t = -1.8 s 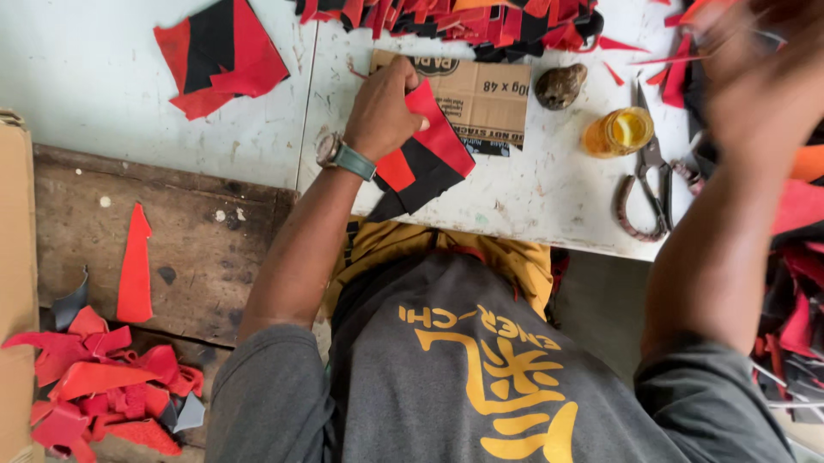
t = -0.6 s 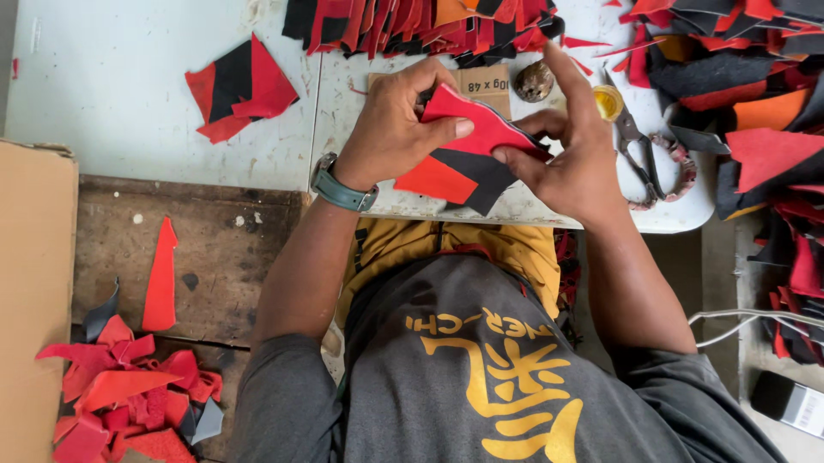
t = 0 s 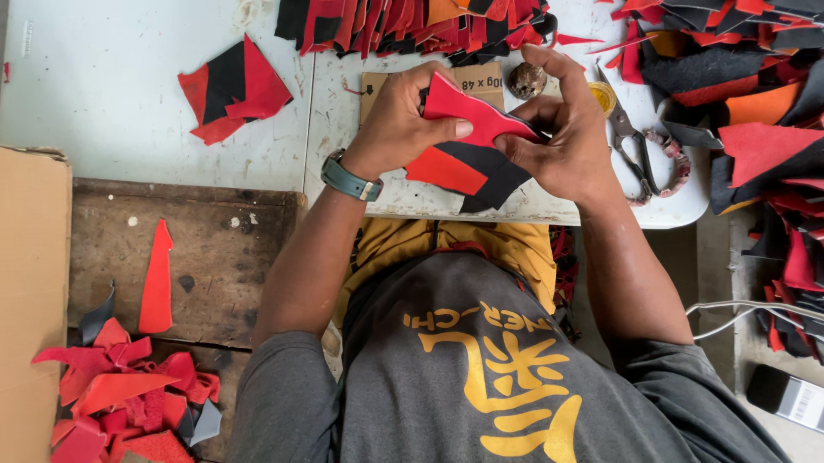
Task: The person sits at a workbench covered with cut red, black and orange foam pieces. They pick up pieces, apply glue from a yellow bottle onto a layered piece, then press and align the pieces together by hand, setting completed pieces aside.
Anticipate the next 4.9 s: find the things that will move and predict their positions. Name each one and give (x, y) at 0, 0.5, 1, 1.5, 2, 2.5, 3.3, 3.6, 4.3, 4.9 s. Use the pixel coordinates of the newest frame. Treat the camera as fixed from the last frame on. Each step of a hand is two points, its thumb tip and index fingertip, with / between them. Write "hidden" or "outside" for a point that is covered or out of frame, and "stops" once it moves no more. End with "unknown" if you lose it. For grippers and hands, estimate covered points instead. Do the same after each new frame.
layered red and black patchwork foam piece: (471, 144) (492, 211) (504, 160) (493, 170) (473, 139) (486, 150) (482, 177) (491, 192) (489, 197) (485, 190)
left hand: (474, 129)/(458, 104) (479, 169)/(520, 112) (506, 150)/(490, 122) (498, 144)/(500, 115) (458, 117)/(452, 104) (471, 127)/(469, 112) (473, 152)/(475, 138) (489, 161)/(496, 142) (491, 173)/(497, 144) (482, 157)/(481, 138)
right hand: (499, 144)/(533, 51) (556, 191)/(581, 131) (605, 155)/(728, 35) (534, 176)/(577, 57) (578, 140)/(590, 109) (617, 138)/(618, 99) (610, 155)/(603, 127) (595, 181)/(577, 139) (546, 180)/(524, 142) (553, 194)/(532, 150)

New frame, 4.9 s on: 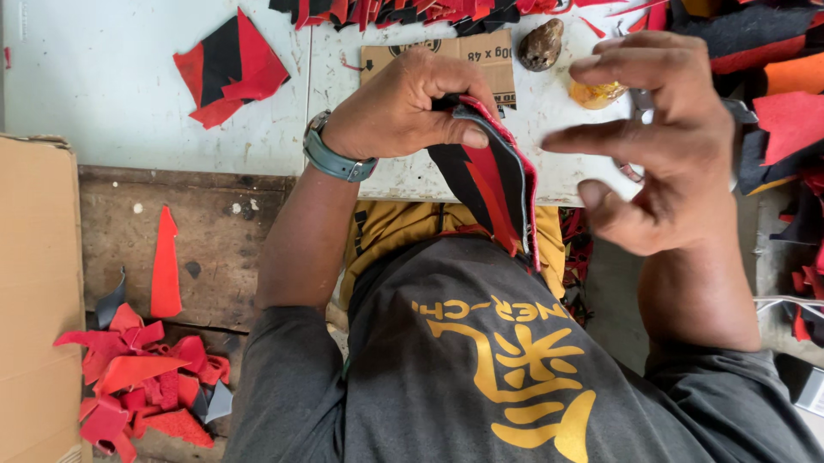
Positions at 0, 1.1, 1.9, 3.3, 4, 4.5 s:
layered red and black patchwork foam piece: (492, 180) (487, 170) (471, 145) (479, 105) (486, 141) (474, 143)
left hand: (489, 144)/(488, 122) (478, 138)/(474, 116) (451, 118)/(445, 92) (463, 86)/(458, 69) (467, 114)/(463, 92) (456, 113)/(447, 90)
right hand: (567, 189)/(544, 138) (565, 191)/(535, 133) (564, 203)/(551, 145) (619, 119)/(619, 90) (577, 184)/(557, 125) (558, 194)/(547, 128)

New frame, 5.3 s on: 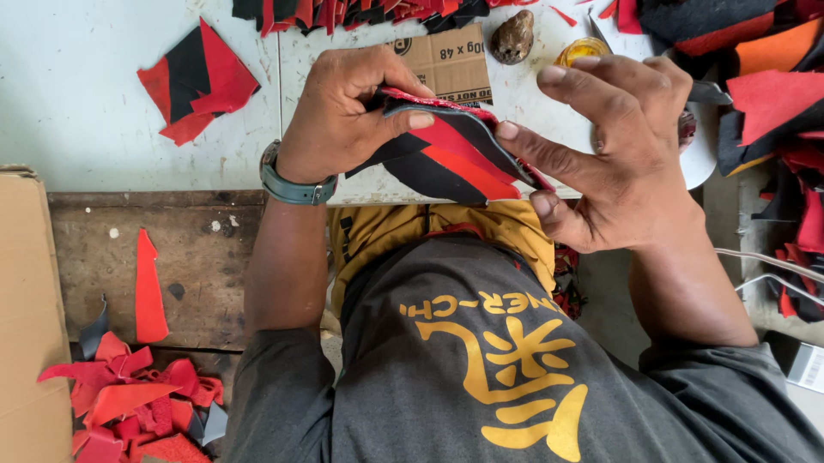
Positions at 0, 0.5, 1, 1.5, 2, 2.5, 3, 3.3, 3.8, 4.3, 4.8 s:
layered red and black patchwork foam piece: (451, 148) (434, 141) (435, 123) (447, 110) (455, 106) (450, 118) (446, 135) (438, 134) (468, 72) (468, 75) (435, 64)
left hand: (430, 119)/(418, 97) (417, 115)/(405, 94) (407, 102)/(398, 85) (425, 89)/(419, 68) (430, 87)/(428, 65) (431, 94)/(418, 75) (420, 103)/(404, 86) (409, 104)/(394, 87) (427, 104)/(423, 96) (421, 104)/(420, 97) (406, 89)/(388, 86)
right hand: (538, 197)/(514, 132) (535, 211)/(527, 150) (610, 94)/(602, 72) (570, 93)/(569, 55) (540, 124)/(515, 76) (554, 150)/(536, 105) (570, 195)/(555, 147) (578, 205)/(565, 152) (527, 151)/(595, 52) (503, 145)/(525, 54) (590, 95)/(591, 71)

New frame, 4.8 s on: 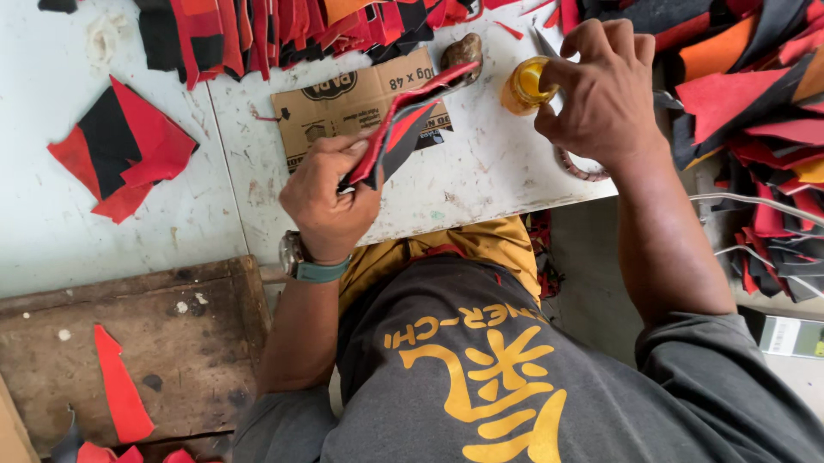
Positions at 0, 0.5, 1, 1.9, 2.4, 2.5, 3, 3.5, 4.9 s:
layered red and black patchwork foam piece: (402, 122) (423, 115) (426, 118) (431, 123) (439, 133) (436, 139) (421, 123) (440, 115) (454, 124)
left hand: (374, 150)/(356, 154) (388, 142)/(376, 153) (394, 143)/(381, 154) (392, 158)/(389, 156) (406, 155)/(391, 155) (411, 154)/(394, 155) (390, 140)/(371, 141) (415, 131)/(392, 135) (426, 149)/(412, 146)
right hand: (554, 112)/(552, 91) (497, 163)/(508, 91) (460, 180)/(474, 96) (446, 195)/(452, 127) (442, 211)/(437, 151) (445, 211)/(442, 146) (554, 109)/(552, 83) (548, 140)/(560, 85) (438, 235)/(426, 183)

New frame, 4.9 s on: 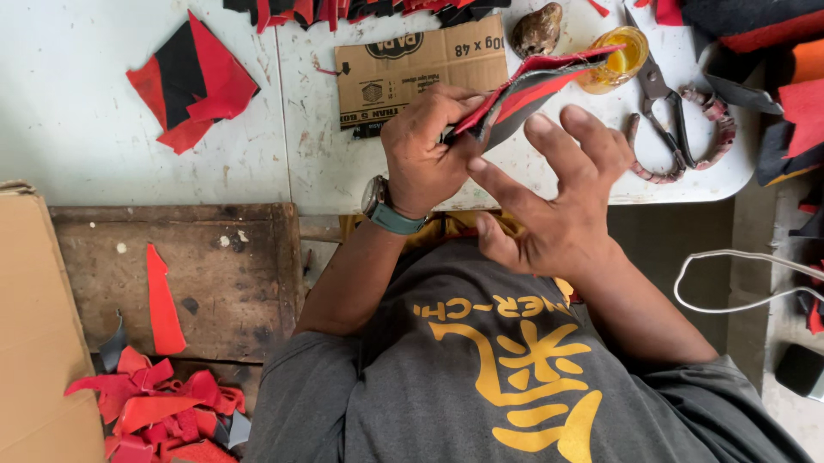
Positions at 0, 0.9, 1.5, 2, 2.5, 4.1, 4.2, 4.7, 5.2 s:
layered red and black patchwork foam piece: (521, 93) (534, 86) (531, 91) (519, 94) (519, 97) (152, 127) (147, 131) (90, 174) (144, 103)
left hand: (486, 117)/(472, 110) (469, 134)/(473, 127) (466, 138)/(473, 134) (463, 125)/(451, 134) (471, 123)/(459, 126) (95, 98)/(79, 114) unknown
right hand: (482, 209)/(480, 152) (505, 219)/(510, 159) (530, 171)/(551, 107) (580, 149)/(612, 94) (543, 160)/(565, 95) (583, 127)/(660, 51) (584, 126)/(658, 51) (574, 108)/(640, 30) (547, 117)/(606, 33)

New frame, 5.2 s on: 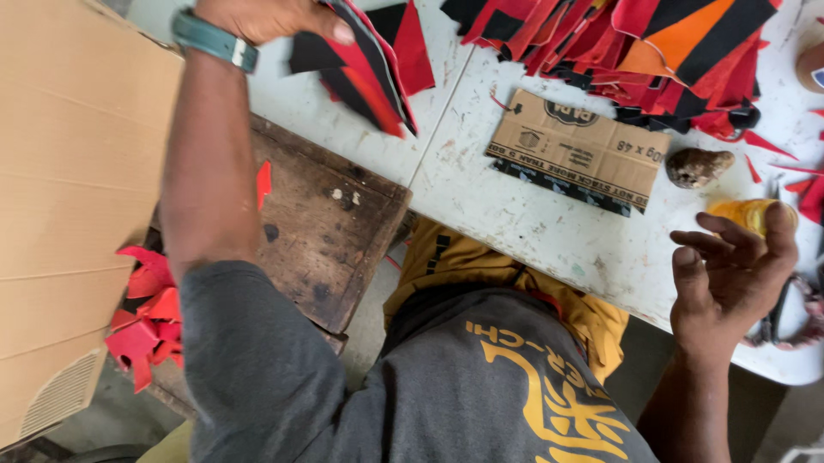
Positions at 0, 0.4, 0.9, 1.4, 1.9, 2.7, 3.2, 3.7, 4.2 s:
layered red and black patchwork foam piece: (360, 67) (401, 163) (378, 128) (373, 126) (407, 113) stops
orange-red and black patchwork foam piece: hidden hidden hidden hidden (476, 13) outside outside (586, 71) (702, 204)
left hand: (349, 32)/(341, 12) (378, 118)/(378, 94) (384, 97)/(378, 69) (386, 103)/(390, 91) (425, 94)/(429, 66) outside (512, 18)/(513, 10) unknown
right hand: (689, 254)/(776, 217) (593, 172)/(575, 84) (704, 125)/(639, 50) (552, 150)/(536, 124) (598, 185)/(577, 150) (602, 219)/(608, 179) (597, 220)/(607, 179) (631, 196)/(693, 143) (705, 213)/outside

